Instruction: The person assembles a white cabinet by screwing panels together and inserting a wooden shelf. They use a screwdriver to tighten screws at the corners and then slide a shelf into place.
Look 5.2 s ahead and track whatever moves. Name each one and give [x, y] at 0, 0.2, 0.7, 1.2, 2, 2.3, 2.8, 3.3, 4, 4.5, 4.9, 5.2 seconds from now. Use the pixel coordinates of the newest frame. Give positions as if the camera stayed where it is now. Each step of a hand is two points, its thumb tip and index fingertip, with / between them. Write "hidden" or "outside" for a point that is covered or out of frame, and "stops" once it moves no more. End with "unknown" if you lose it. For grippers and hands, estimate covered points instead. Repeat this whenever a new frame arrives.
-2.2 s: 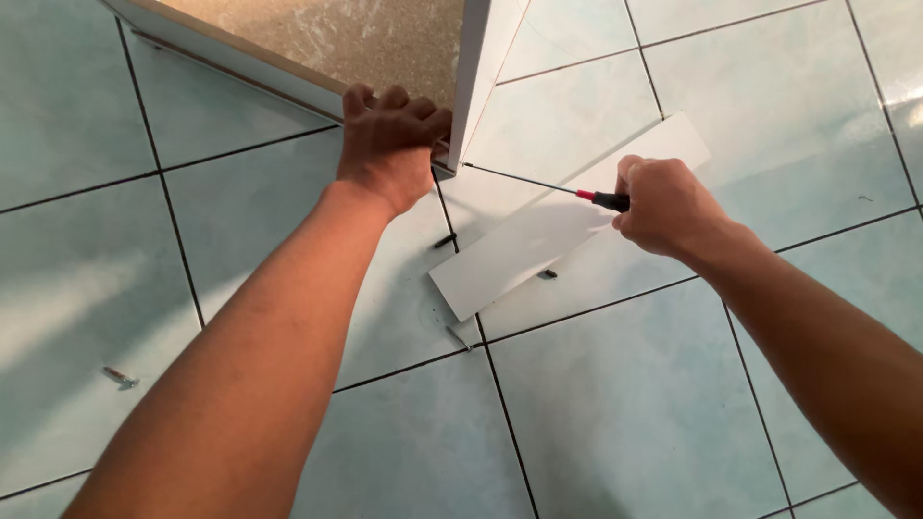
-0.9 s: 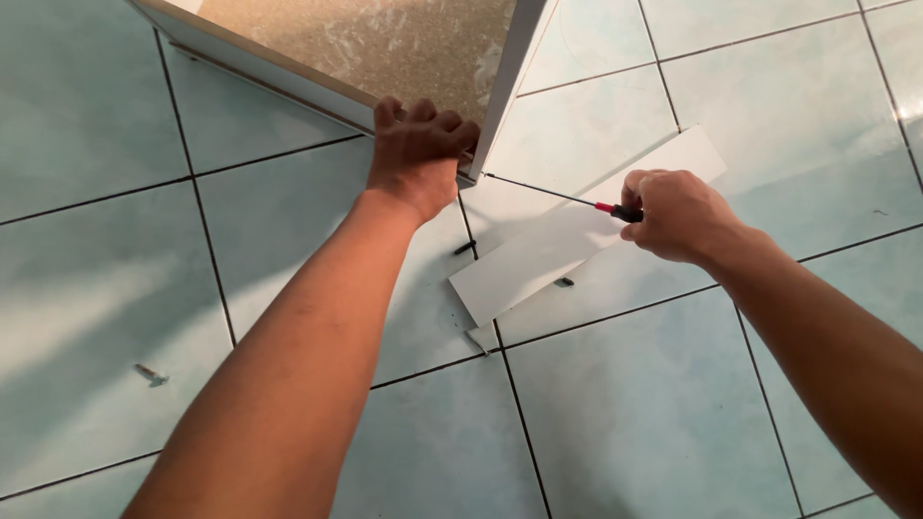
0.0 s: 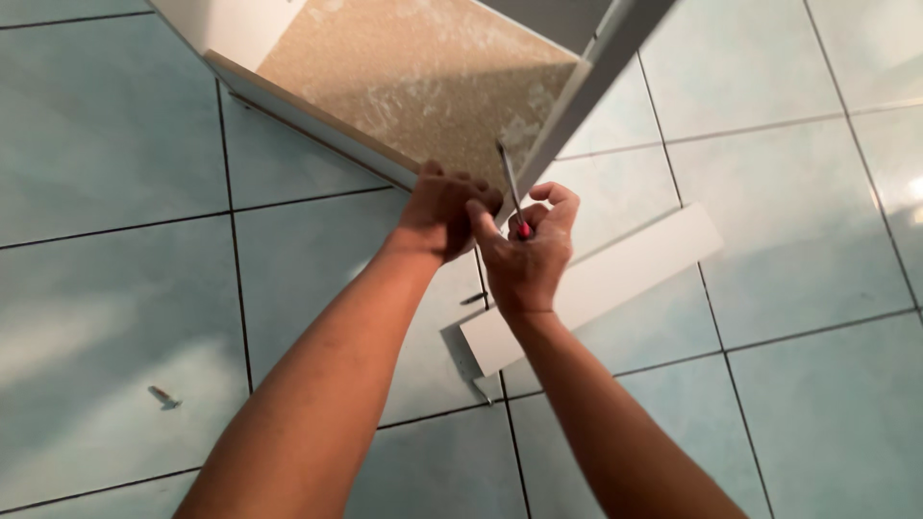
red and black screwdriver: [521, 219] [512, 217] [551, 229] [604, 284] [600, 281] [597, 283] [596, 285] [601, 278] [601, 276] [598, 280] [600, 274] [601, 269]
left hand: [481, 214]/[483, 213] [478, 209]/[486, 219] [477, 216]/[485, 218] [472, 220]/[480, 223] [474, 220]/[480, 223] [474, 220]/[480, 222] [473, 221]/[480, 221] stops
right hand: [478, 212]/[533, 200] [504, 197]/[531, 190] [517, 228]/[564, 233] [612, 297]/[612, 287] [617, 293]/[611, 284] [611, 304]/[616, 290] [618, 308]/[614, 291] [630, 300]/[623, 296] [638, 302]/[642, 291] [628, 311]/[640, 299] [636, 300]/[636, 290] [636, 287]/[623, 270]

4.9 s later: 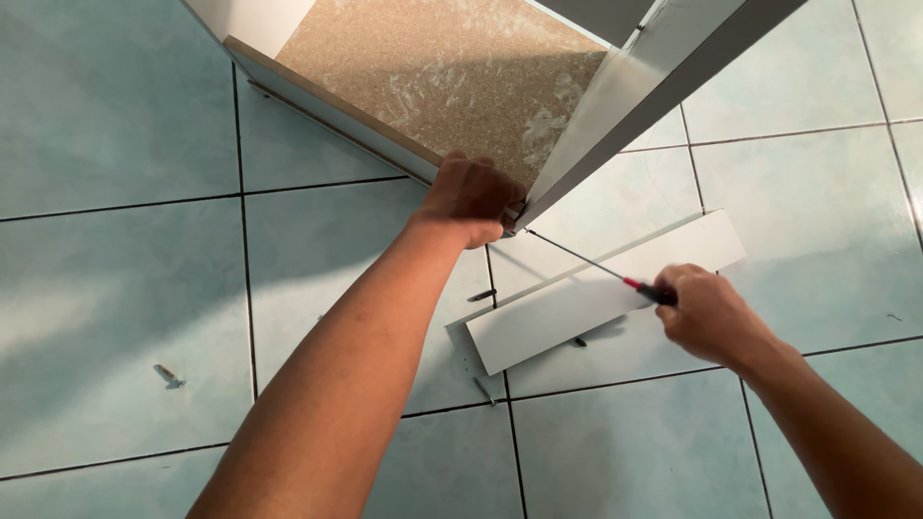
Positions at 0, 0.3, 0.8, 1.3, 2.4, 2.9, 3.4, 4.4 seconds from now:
red and black screwdriver: [626, 280] [628, 274] [624, 277] [645, 283] [683, 226] [688, 229] [690, 225] [702, 209]
white chipboard cabinet: [454, 78] [453, 79] [456, 75] [469, 59] [439, 67] [441, 67] [445, 63] [450, 62]
left hand: [492, 218]/[502, 218] [492, 220]/[503, 219] [490, 222]/[499, 225] [490, 226]/[498, 221] [434, 232]/[432, 240] [467, 257]/[480, 197] [516, 192]/[500, 203] [508, 189]/[497, 199]
right hand: [662, 308]/[662, 298] [664, 295]/[651, 277] [647, 306]/[660, 288] [684, 308]/[693, 297] [705, 242]/[683, 261] [712, 236]/[687, 257] [711, 233]/[670, 239] [728, 221]/[717, 231]

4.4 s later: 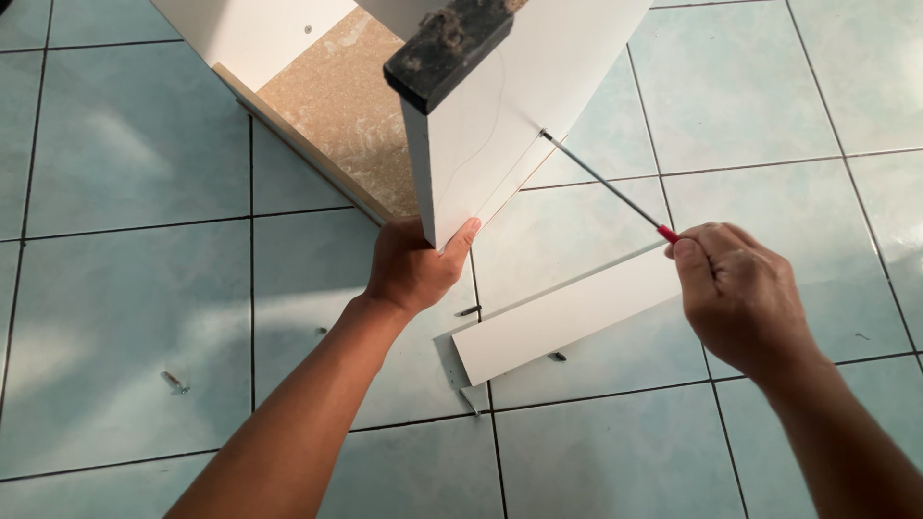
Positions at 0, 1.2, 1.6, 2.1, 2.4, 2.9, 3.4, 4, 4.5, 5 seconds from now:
red and black screwdriver: [659, 228] [651, 214] [661, 196] [688, 147] [710, 141] [539, 274] [565, 208] [626, 215] [517, 262] [617, 233]
white chipboard cabinet: [411, 115] [410, 110] [392, 129] [381, 124] [404, 108] [395, 108] [444, 99] [499, 65] [499, 65] [529, 55]
left hand: [473, 222]/[467, 231] [502, 262]/[525, 239] [401, 232]/[409, 228] [362, 318]/[349, 327] [294, 284]/[265, 252] [291, 224]/[283, 229] [344, 238]/[343, 243] [462, 262]/[429, 211] unknown
right hand: [683, 238]/[677, 248] [578, 203]/[608, 233] [593, 191]/[610, 206] [629, 148]/[632, 149] [659, 126]/[678, 152] [518, 262]/[539, 245] [547, 203]/[549, 197] [608, 200]/[587, 198] [473, 255]/[476, 267] [579, 217]/[580, 232]

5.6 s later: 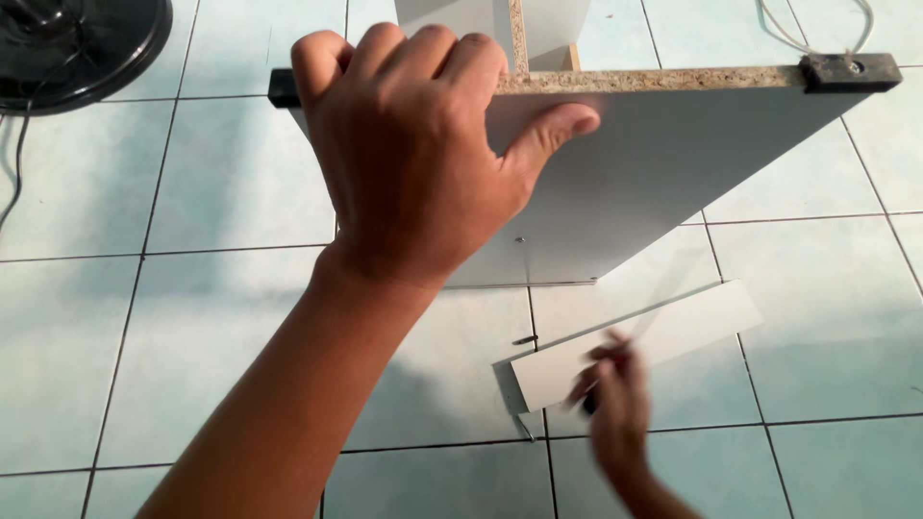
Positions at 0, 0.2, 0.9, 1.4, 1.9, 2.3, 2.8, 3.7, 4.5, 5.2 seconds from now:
red and black screwdriver: [617, 350] [549, 370] [552, 363] [549, 362] [539, 365] [536, 359] [525, 346] [511, 363] [511, 379] [525, 407]
white chipboard cabinet: [562, 137] [572, 133] [530, 137] [517, 135] [519, 141] [516, 143] [510, 145] [489, 186] stops
silver screw: [519, 239] [519, 239] [519, 239] [519, 239] [519, 239] [513, 230] [507, 232] [498, 233] [511, 234] [498, 253]
left hand: [592, 121]/[473, 105] [476, 125]/[369, 34] [411, 292]/[405, 270] [397, 278]/[399, 275] [398, 281]/[401, 274] [399, 281]/[401, 275] [401, 285]/[398, 276] [516, 267]/[518, 277] [516, 269]/[530, 279] [503, 294]/[524, 302]
right hand: [608, 366]/[607, 333] [555, 391]/[536, 357] [556, 371]/[532, 347] [556, 370]/[527, 352] [547, 378]/[518, 363] [549, 365]/[521, 372] [523, 356]/[509, 358] [542, 406]/[489, 405] [520, 449]/[505, 447] [538, 493]/[533, 492]

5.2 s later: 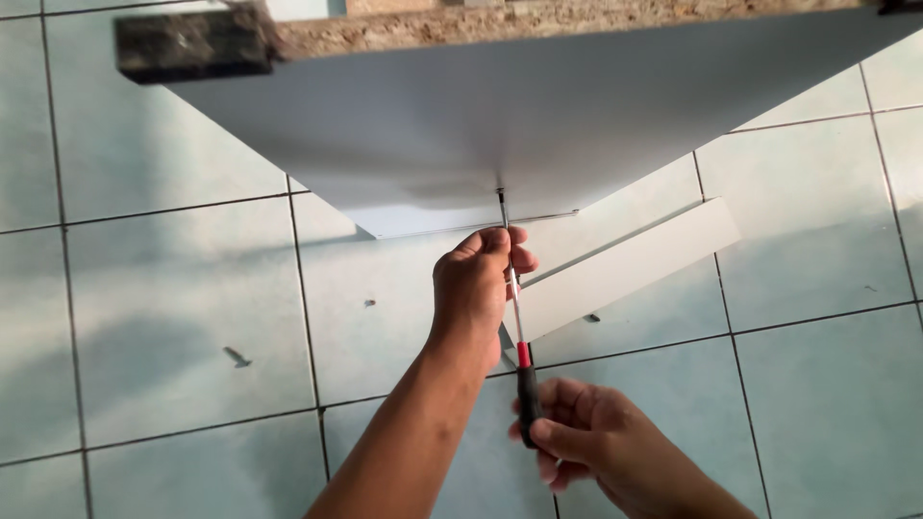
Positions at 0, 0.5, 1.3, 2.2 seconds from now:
red and black screwdriver: [522, 343] [529, 369] [521, 375] [519, 381]
silver screw: [500, 189] [504, 215] [494, 223] [484, 230]
left hand: [503, 230]/[525, 238] [517, 283]/[529, 293] [497, 288]/[526, 302] [493, 300]/[511, 304]
right hand: [533, 424]/[527, 417] [531, 461]/[551, 448] [533, 451]/[532, 434] [525, 450]/[530, 440]

